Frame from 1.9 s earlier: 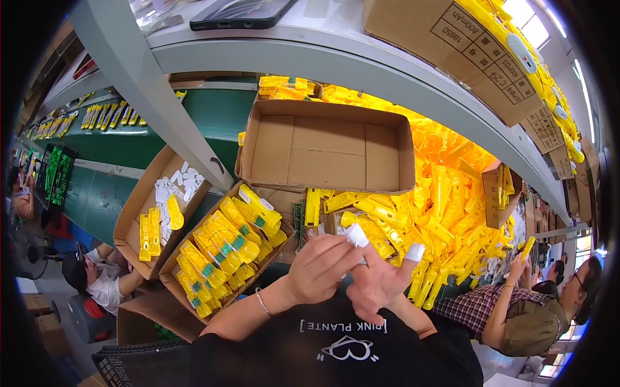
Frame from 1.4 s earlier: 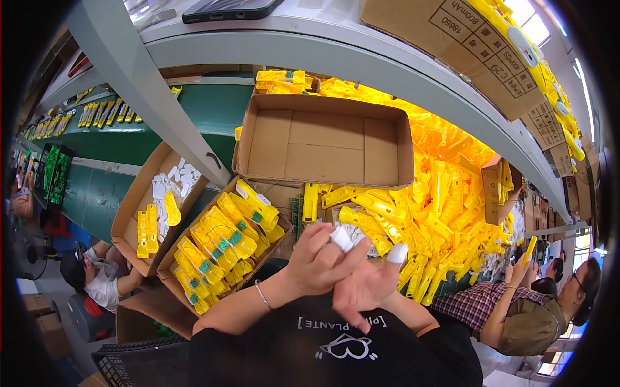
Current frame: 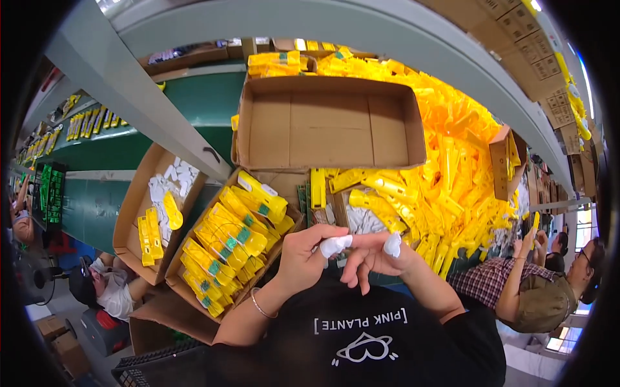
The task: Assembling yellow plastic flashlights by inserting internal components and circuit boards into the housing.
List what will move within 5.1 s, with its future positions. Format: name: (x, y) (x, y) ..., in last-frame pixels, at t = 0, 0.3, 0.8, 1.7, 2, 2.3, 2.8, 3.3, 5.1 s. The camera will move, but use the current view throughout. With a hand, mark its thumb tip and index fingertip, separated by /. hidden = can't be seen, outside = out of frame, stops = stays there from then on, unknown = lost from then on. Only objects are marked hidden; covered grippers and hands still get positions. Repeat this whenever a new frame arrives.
left hand: (339, 241)/(346, 232) (329, 251)/(339, 236) (316, 238)/(316, 207) (312, 224)/(308, 202) (321, 164)/(316, 133) (338, 95)/(338, 64) (312, 8)/(385, 28) (349, 21)/(388, 8) (344, 163)/(349, 162)
right hand: (395, 239)/(337, 246) (389, 234)/(330, 253) (428, 202)/(336, 198) (358, 129)/(369, 22) outside outside (381, 0)/outside (384, 65)/(375, 22) (374, 196)/(364, 197)

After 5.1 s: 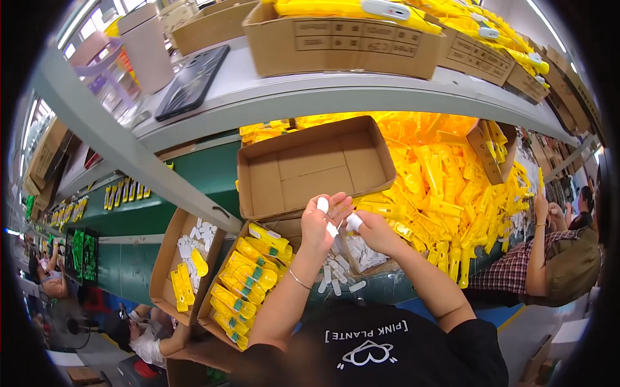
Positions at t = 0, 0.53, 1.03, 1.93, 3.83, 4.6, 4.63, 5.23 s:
left hand: (323, 195)/(327, 194) (352, 184)/(353, 181) (354, 173)/(353, 166) (334, 242)/(329, 235) (214, 295)/(222, 280) (247, 301)/(250, 301) stops
right hand: (358, 217)/(350, 220) (366, 213)/(359, 208) (371, 209)/(371, 212) (419, 89)/(417, 93) (414, 110)/(418, 109) (411, 103)/(415, 107) (411, 104)/(415, 107) (421, 109)/(424, 112)

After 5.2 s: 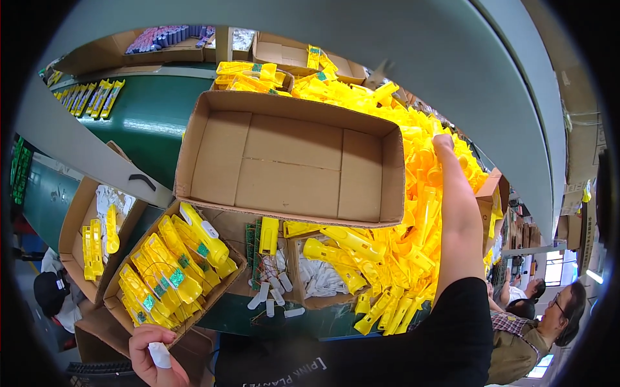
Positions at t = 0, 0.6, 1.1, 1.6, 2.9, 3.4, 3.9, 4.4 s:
left hand: (156, 341)/(159, 337) (153, 346)/(154, 337) (161, 347)/(164, 344) (204, 336)/(204, 332) (96, 316)/(91, 315) unknown
right hand: (435, 138)/(435, 142) (425, 139)/(424, 135) (425, 133)/(424, 133) (432, 132)/(434, 133) (265, 353)/outside unknown

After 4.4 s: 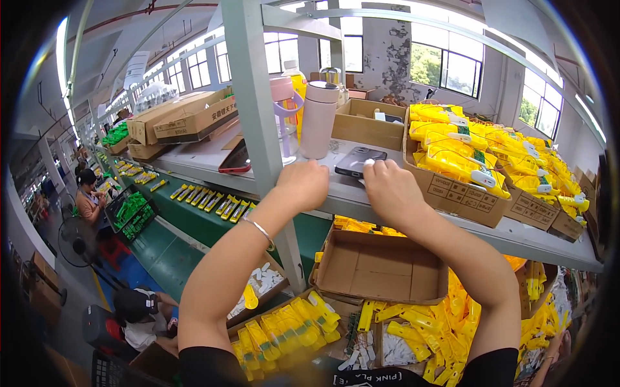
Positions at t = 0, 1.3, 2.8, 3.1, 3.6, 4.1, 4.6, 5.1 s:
left hand: (318, 181)/(316, 177) (353, 320)/(357, 308) outside outside outside (371, 378)/(371, 379) (384, 373)/(387, 362) (386, 370)/(392, 363)
right hand: (373, 184)/(373, 174) (364, 337)/(353, 311) outside outside outside outside (420, 367)/(400, 366) (421, 365)/(389, 368)

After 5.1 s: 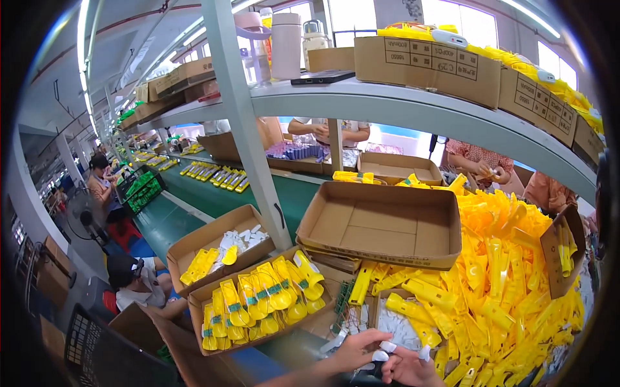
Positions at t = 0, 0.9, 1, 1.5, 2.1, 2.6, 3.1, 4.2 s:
left hand: (380, 349)/(389, 339) (381, 351)/(386, 336) (382, 348)/(384, 335) (377, 348)/(381, 337) (374, 340)/(378, 331) (389, 345)/(391, 337) (394, 333)/(393, 327) (378, 363)/(378, 344)
right hand: (427, 344)/(385, 346) (423, 349)/(369, 346) (423, 348)/(370, 344) (420, 349)/(368, 348) (412, 337)/(366, 340) (383, 346)/(375, 340) (400, 324)/(393, 315) (369, 339)/(353, 325)

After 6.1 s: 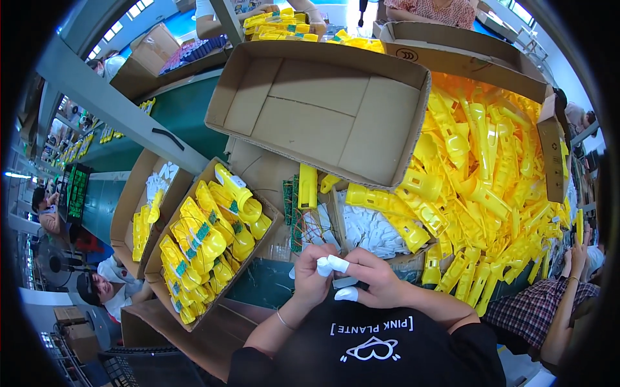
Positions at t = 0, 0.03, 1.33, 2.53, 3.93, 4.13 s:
empty shallow cardboard tray: (318, 111) (318, 111) (253, 337) (97, 244) stops
left hand: (333, 262)/(329, 262) (333, 262)/(329, 261) (248, 377)/(226, 380) unknown
right hand: (341, 292)/(333, 267) (342, 291)/(334, 266) (498, 317)/(501, 303) (389, 222)/(391, 204) (358, 244)/(350, 234) (364, 248)/(361, 238)

